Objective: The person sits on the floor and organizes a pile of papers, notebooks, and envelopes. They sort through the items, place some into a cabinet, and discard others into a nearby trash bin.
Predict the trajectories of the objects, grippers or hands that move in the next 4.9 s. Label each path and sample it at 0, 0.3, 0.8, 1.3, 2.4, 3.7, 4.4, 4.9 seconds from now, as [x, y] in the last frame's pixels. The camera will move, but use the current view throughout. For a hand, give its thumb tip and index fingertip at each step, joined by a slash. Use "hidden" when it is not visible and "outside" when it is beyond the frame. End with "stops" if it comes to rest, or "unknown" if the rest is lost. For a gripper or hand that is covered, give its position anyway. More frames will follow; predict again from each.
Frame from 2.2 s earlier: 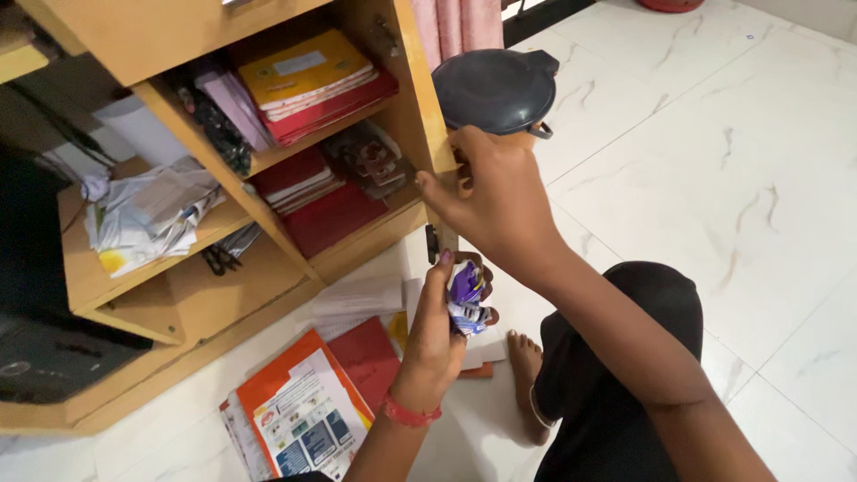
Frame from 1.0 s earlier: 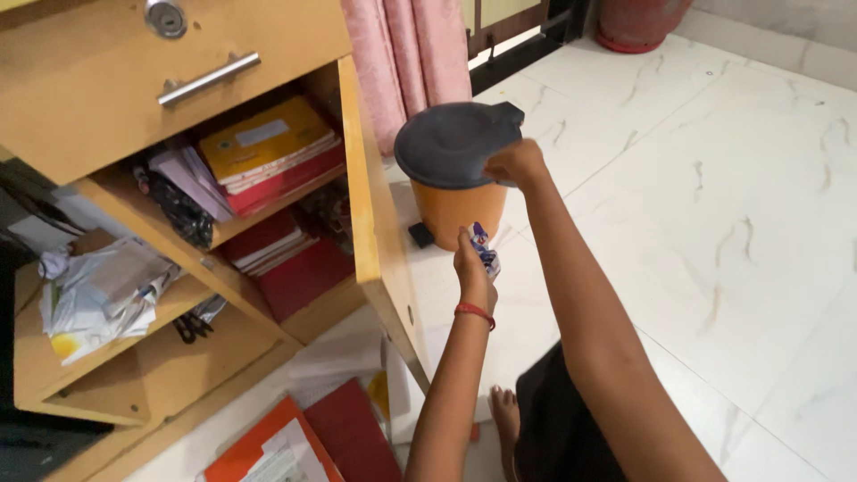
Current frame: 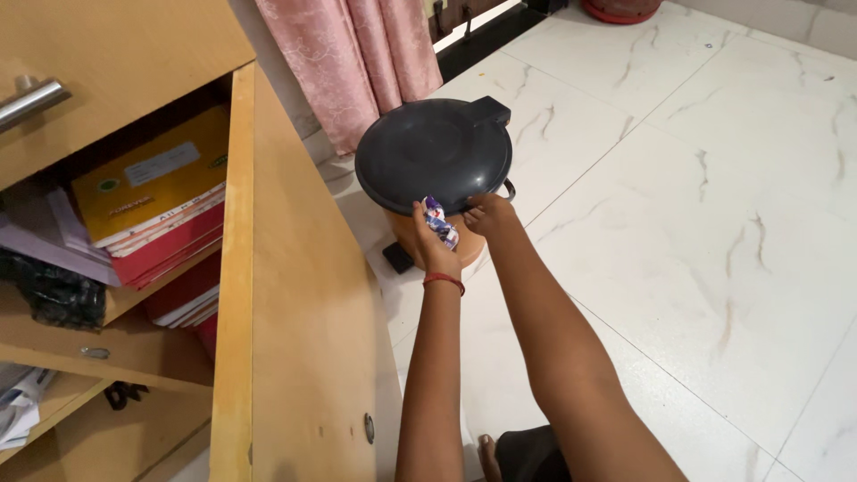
purple and white crumpled wrapper: [439, 222] [506, 250] [576, 318] [528, 397] [517, 323] hidden hidden hidden
orange pedal bin with black lid: [433, 178] [466, 205] [538, 262] [551, 291] [557, 377] stops
left hand: [414, 207]/[430, 205] [482, 228]/[498, 227] [567, 286]/[581, 296] [523, 356]/[532, 359] [490, 299]/[497, 303] [489, 304]/[530, 314] [497, 316]/[502, 330] [419, 382]/[427, 369]
right hand: [470, 198]/[480, 200] [528, 207]/[531, 215] [642, 249]/[642, 258] [608, 265]/[626, 250] [512, 290]/[514, 290] [546, 325]/[538, 326] [502, 321]/[498, 317] [464, 288]/[451, 280]

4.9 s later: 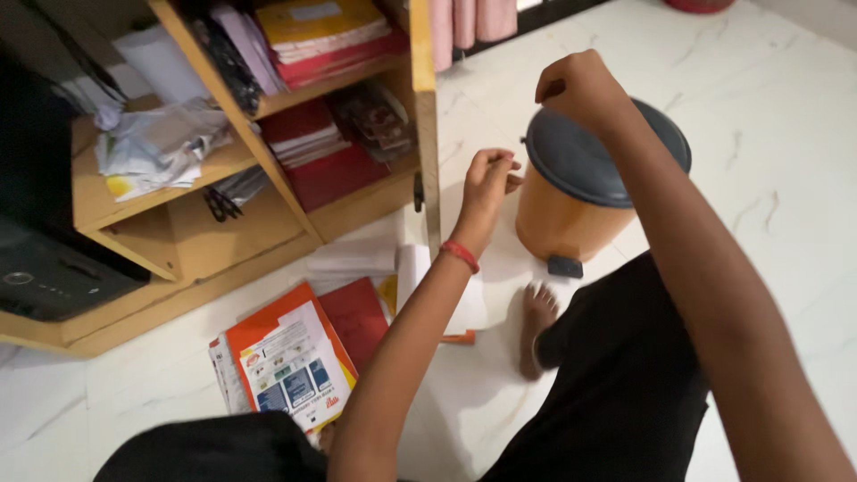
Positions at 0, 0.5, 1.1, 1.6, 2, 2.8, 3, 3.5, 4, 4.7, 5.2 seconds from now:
wooden cabinet door: [424, 94] [424, 94] [458, 124] [499, 121] [514, 134] [533, 150] stops
left hand: [508, 157]/[512, 156] [399, 109]/[403, 97] [400, 132]/[405, 124] [426, 131]/[433, 124] [416, 134]/[424, 128] [365, 255]/[367, 253] [362, 288]/[364, 286] [388, 340]/[389, 341] [411, 355]/[412, 355] [406, 342]/[406, 344] [398, 364]/[397, 365]
right hand: [549, 102]/[541, 95] [448, 16]/[442, 1] [440, 71]/[430, 65] [545, 57]/[532, 51] unknown

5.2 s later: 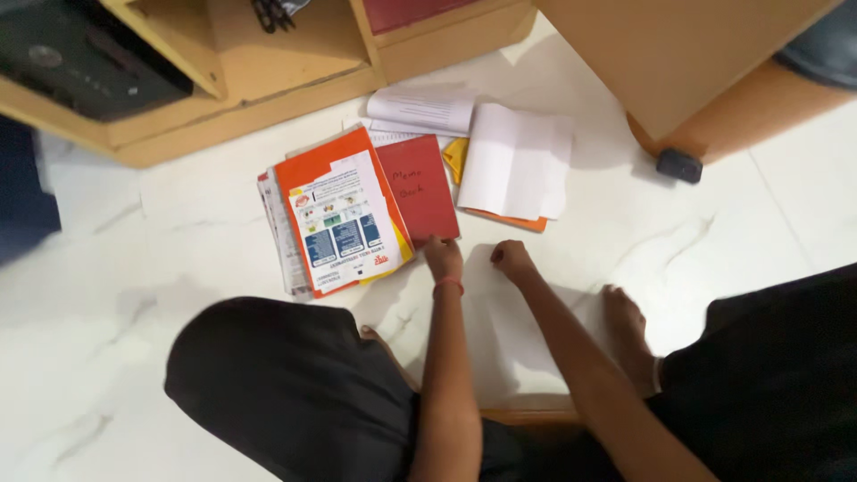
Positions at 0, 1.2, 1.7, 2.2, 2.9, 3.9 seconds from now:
colorful printed flyer: [344, 222] [340, 233] [355, 227] [357, 225] [372, 192] [433, 108]
orange folder: [337, 209] [330, 220] [337, 217] [336, 218] [333, 241] [333, 241]
red memo book: [418, 190] [456, 238] stops
left hand: [445, 235]/[444, 237] [348, 290]/[315, 301] [376, 274]/[337, 305] [380, 265]/[343, 281] [367, 223]/[362, 229] [415, 161]/[401, 139]
right hand: [493, 262]/[493, 258] [490, 265]/[490, 260] [489, 260]/[490, 256] [491, 262]/[492, 257] [466, 231]/[474, 237] [495, 142]/[491, 111]

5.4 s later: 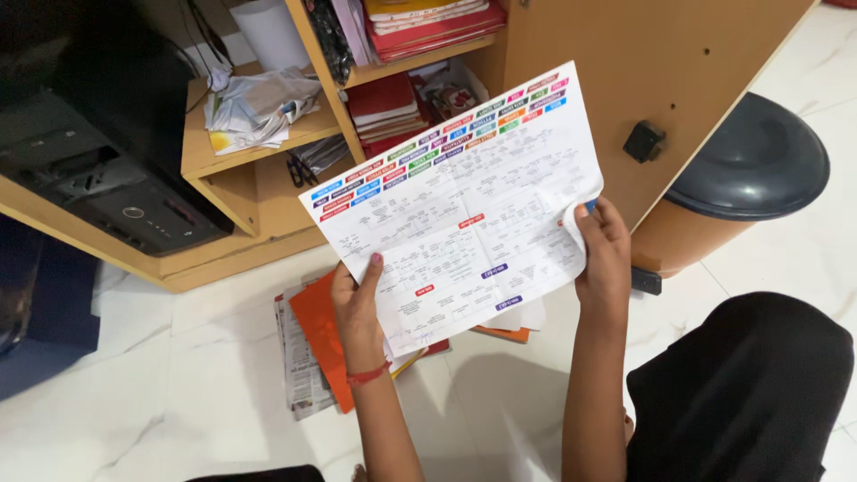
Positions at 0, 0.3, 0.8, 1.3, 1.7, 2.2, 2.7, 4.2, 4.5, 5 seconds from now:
colorful printed flyer: [458, 208] [460, 201] [497, 180] [508, 168] [528, 164] [485, 166] [395, 199] [547, 222] [571, 238] [617, 274]
left hand: [376, 259]/[374, 246] [367, 250]/[366, 239] [391, 250]/[403, 236] [386, 249]/[401, 229] [394, 247]/[404, 225] [401, 285]/[431, 224] [395, 263]/[373, 230] [495, 262]/[486, 228] [511, 257]/[500, 230] [572, 276]/[580, 247]
right hand: [584, 209]/[574, 197] [627, 208]/[590, 186] [553, 221]/[571, 190] [562, 219]/[583, 184] [582, 218]/[599, 186] [532, 250]/[533, 216] [463, 263]/[446, 249] [610, 245]/[620, 197] [623, 260]/[635, 212] [661, 283]/[668, 255]

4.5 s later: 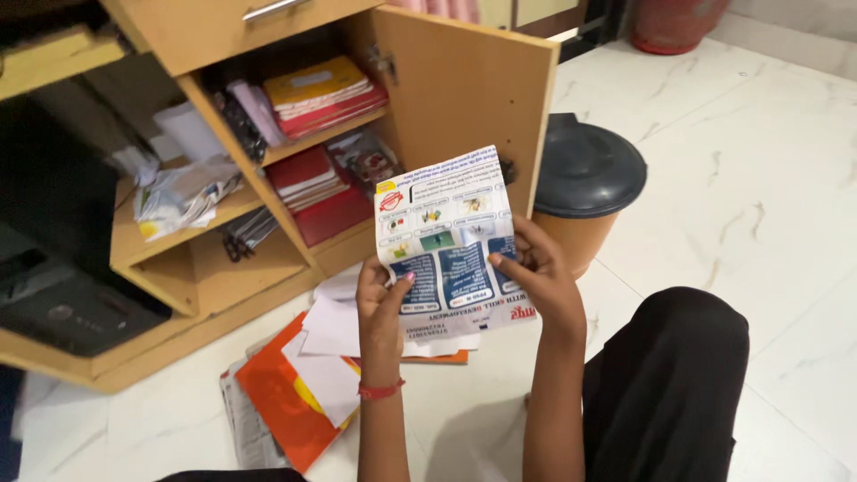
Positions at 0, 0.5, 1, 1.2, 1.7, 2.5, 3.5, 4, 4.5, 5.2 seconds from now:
colorful printed flyer: [453, 248] [499, 270] [489, 298] [486, 275] [464, 252] [568, 259] [606, 281] [587, 265] [592, 238] [604, 173]
left hand: [410, 275]/[398, 254] [466, 281]/[469, 256] [430, 263]/[444, 265] [440, 268]/[432, 245] [464, 273]/[433, 238] [532, 294]/[543, 272] [522, 280]/[541, 276] [514, 276]/[534, 280] [556, 262]/[565, 257] [546, 184]/[569, 149]
right hand: [492, 256]/[494, 217] [529, 269]/[533, 246] [523, 288]/[527, 271] [504, 264]/[521, 224] [461, 264]/[486, 218] [543, 250]/[556, 243] [607, 248]/[618, 255] [592, 225]/[585, 233] [611, 196]/[600, 199] [625, 159]/[630, 161]

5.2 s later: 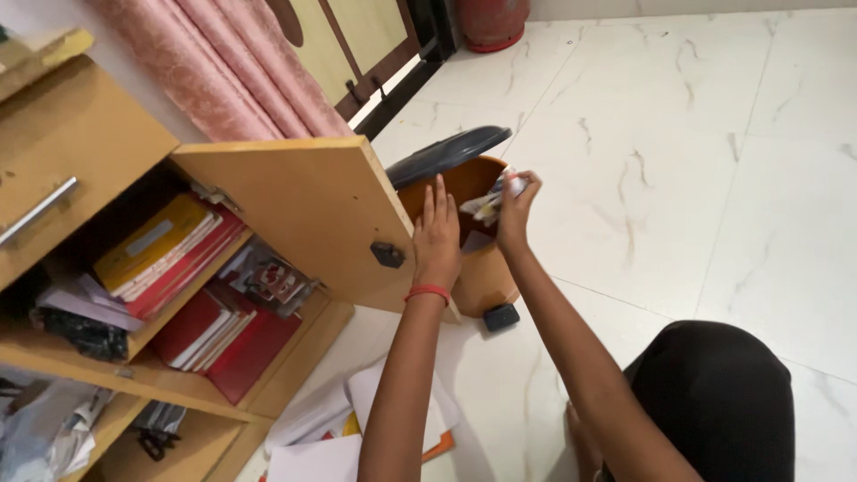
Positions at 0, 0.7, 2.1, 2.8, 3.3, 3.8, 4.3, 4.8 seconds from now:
orange pedal bin with black lid: [469, 221] [469, 302] stops
left hand: [441, 236]/[446, 194] [472, 295]/[458, 258] outside outside outside outside outside outside
right hand: [503, 180]/[509, 177] [554, 216]/[546, 208] [359, 420]/[354, 411] outside outside outside outside outside

